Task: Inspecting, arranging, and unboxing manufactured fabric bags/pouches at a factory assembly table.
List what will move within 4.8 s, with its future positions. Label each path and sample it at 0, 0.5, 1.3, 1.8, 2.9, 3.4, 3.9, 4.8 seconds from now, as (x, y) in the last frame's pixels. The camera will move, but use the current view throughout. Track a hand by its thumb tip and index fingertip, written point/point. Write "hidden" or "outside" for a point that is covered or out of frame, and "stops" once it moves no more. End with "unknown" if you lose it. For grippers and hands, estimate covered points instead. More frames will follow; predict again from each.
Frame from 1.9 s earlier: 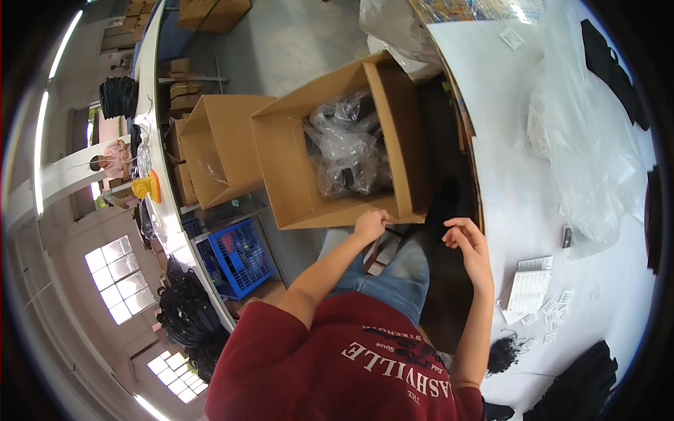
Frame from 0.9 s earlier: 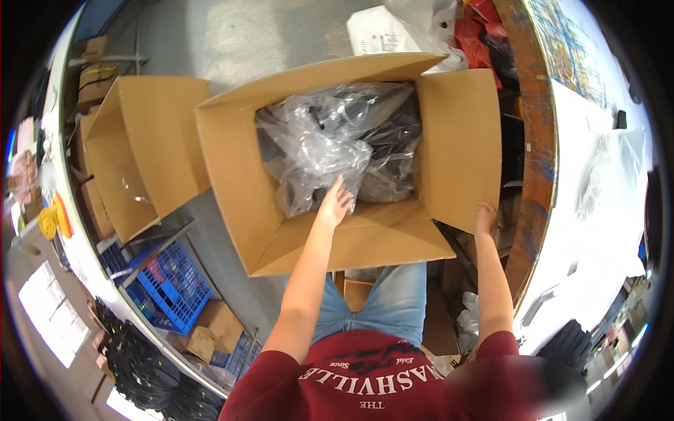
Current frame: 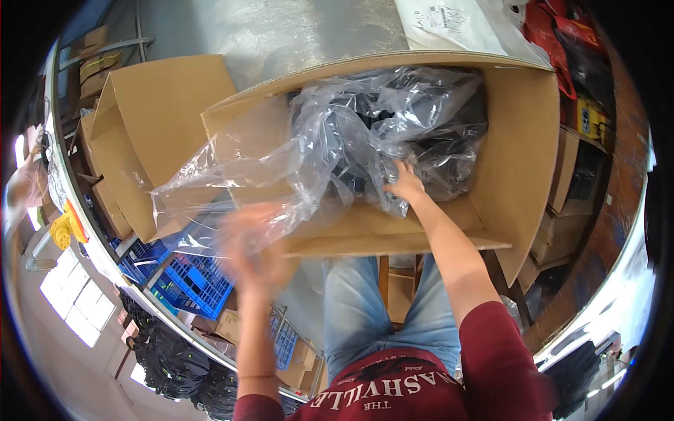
clear plastic box liner: (348, 147) (353, 156) (440, 162) (395, 192) (404, 203) (412, 200) (384, 218) (384, 218)
stack of black fabric pouches: hidden hidden hidden (396, 175) (396, 175) (396, 175) (412, 169) (398, 180)
left hand: (284, 218)/(275, 199) (332, 211)/(317, 181) (362, 182)/(367, 157) (370, 344)/(375, 338) (257, 271)/(268, 273) (379, 222)/(381, 220) (336, 185)/(322, 181) (346, 188)/(335, 182)
right hand: (388, 189)/(404, 160) (424, 233)/(424, 227) (591, 293)/(596, 281) (416, 259)/(418, 227) (526, 230)/(515, 226) (410, 205)/(412, 199) (441, 173)/(452, 168) (458, 175)/(469, 171)

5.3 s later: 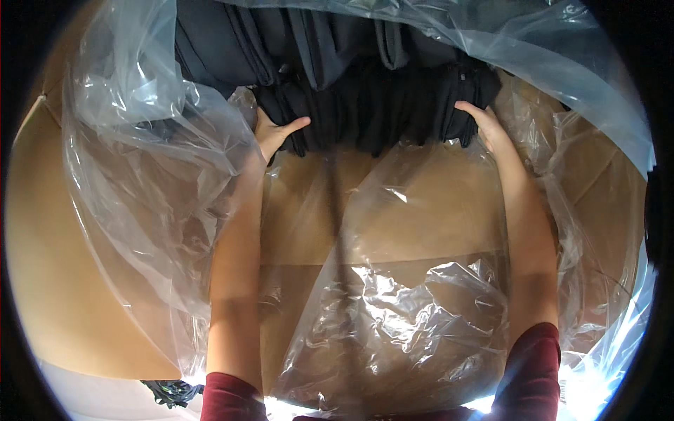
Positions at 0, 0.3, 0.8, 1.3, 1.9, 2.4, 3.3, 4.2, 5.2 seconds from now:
stack of black fabric pouches: (374, 108) (370, 111) (369, 113) (377, 117) (469, 192) (576, 379) (547, 370) (521, 354) (532, 340)
left hand: (303, 121)/(268, 96) (305, 117)/(278, 98) (295, 121)/(280, 106) (280, 141)/(255, 118) (221, 230)/(182, 172) unknown
right hand: (451, 103)/(462, 98) (436, 105)/(442, 100) (440, 111)/(439, 101) (466, 122)/(461, 94) (555, 187)/(533, 142) (566, 367)/(572, 333) (517, 372)/(516, 357) (488, 359)/(490, 349) (548, 322)/(559, 302)

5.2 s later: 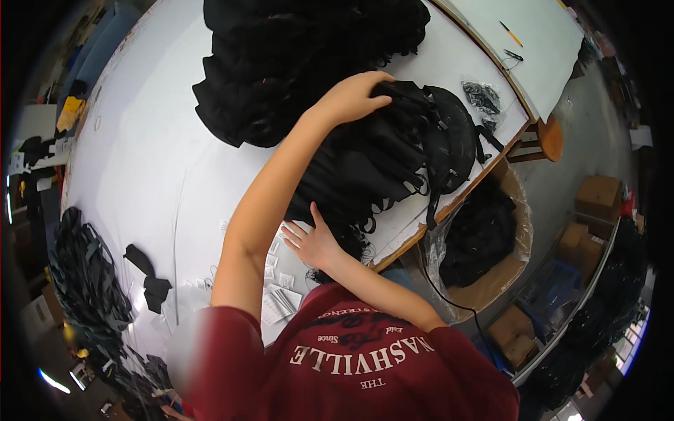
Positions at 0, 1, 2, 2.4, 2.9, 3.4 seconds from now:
stack of black fabric pouches: (363, 163) (348, 167) (396, 123) stops
black zippered pouch with loop: hidden hidden hidden (328, 194) (283, 274) (317, 290)
left hand: (388, 103)/(393, 82) (305, 210)/(286, 209) (357, 148)/(340, 142) (324, 191)/(317, 183) (268, 290)/(266, 271) (293, 298)/(272, 279)
right hand: (317, 203)/(296, 218) (357, 136)/(359, 113) (420, 83)/(424, 68) (381, 171)/(374, 153) (312, 268)/(294, 231) (327, 291)/(314, 269)

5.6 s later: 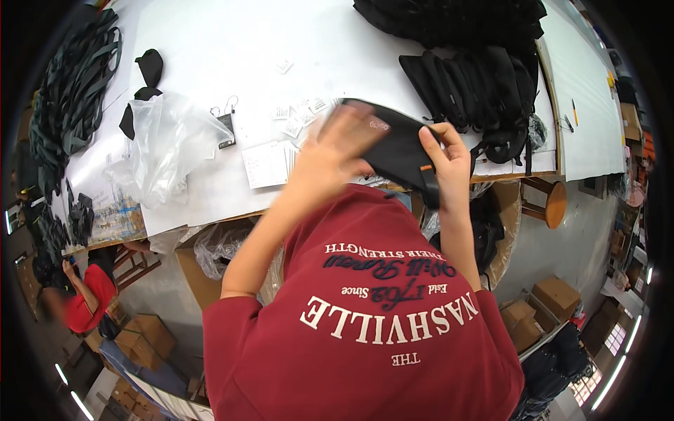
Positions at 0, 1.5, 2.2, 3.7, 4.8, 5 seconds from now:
black zippered pouch with loop: (388, 145) (368, 129) (282, 148) (238, 213) (333, 157) (333, 159)
left hand: (347, 162)/(332, 122) (268, 132)/(244, 109) (254, 147)/(279, 139) (219, 214)/(229, 211) (322, 168)/(344, 153) (321, 185)/(340, 163)
right hand: (428, 130)/(427, 136) (421, 141)/(417, 138) (376, 176)/(358, 182) (387, 196)/(368, 201) (361, 214)/(367, 201) (353, 229)/(359, 218)

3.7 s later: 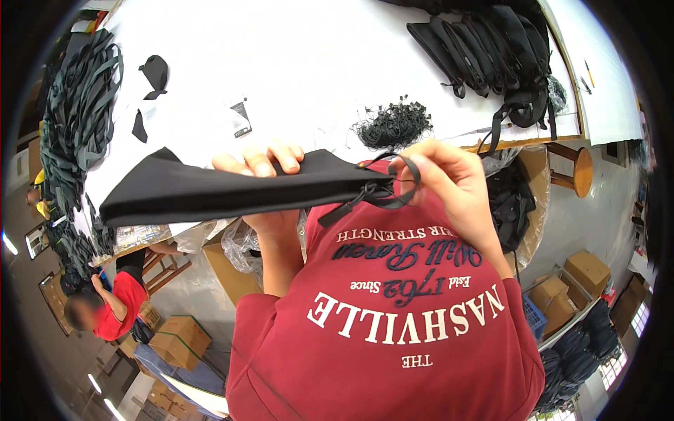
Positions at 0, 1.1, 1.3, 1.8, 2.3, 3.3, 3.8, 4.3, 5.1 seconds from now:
black zippered pouch with loop: (253, 189) (354, 123) (354, 124) (358, 129) (348, 129) (343, 127) (370, 125) (382, 167) (419, 220)
left hand: (233, 193)/(244, 190) (343, 138)/(366, 122) (344, 156)/(362, 132) (356, 154)/(370, 125) (352, 150)/(360, 122) (352, 153)/(355, 117) (339, 140)/(340, 114) (328, 173)/(319, 158) (395, 208)/(394, 198)
right hand: (418, 158)/(398, 166) (391, 181)/(396, 165) (384, 197)/(390, 184) (405, 195)/(406, 179) (407, 205)/(404, 194) (399, 205)/(403, 196) (411, 151)/(395, 112) (439, 160)/(443, 148) (438, 245)/(433, 200)

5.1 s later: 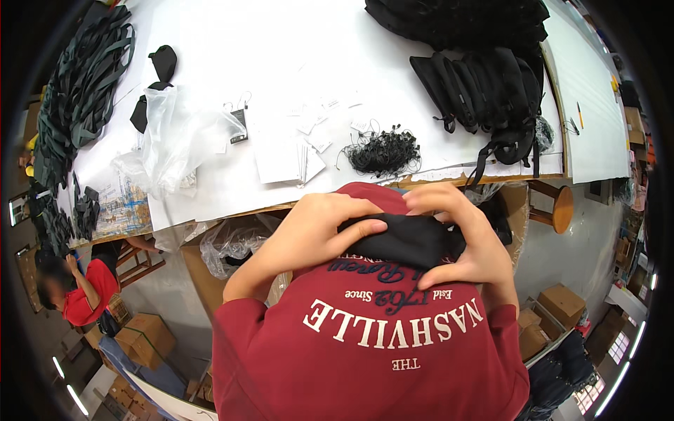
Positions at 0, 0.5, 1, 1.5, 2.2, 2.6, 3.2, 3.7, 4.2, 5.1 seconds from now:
clear plastic box liner: (232, 247) (232, 247) (232, 247) (253, 289) (242, 291) (263, 282) (263, 278) (241, 265) stops
black zippered pouch with loop: (400, 240) (407, 189) (376, 77) (381, 78) (381, 78) (381, 78) (381, 78) (381, 78) (381, 78) (390, 84)
left hand: (379, 227)/(378, 218) (314, 210)/(315, 212) (302, 248)/(305, 247) (286, 289)/(294, 287) (272, 275)/(273, 274) (317, 263)/(315, 260) (290, 257)/(293, 258) (284, 250)/(289, 250) (337, 135)/(338, 134) (394, 80)/(375, 54)
right hand: (416, 263)/(415, 222) (447, 173)/(450, 174) (368, 93)/(365, 80) (254, 210)/(246, 214) (261, 190)/(252, 192) (261, 187)/(254, 189) (262, 190)/(252, 194) (242, 210)/(237, 209) (387, 92)/(384, 86) (384, 113)/(391, 97)

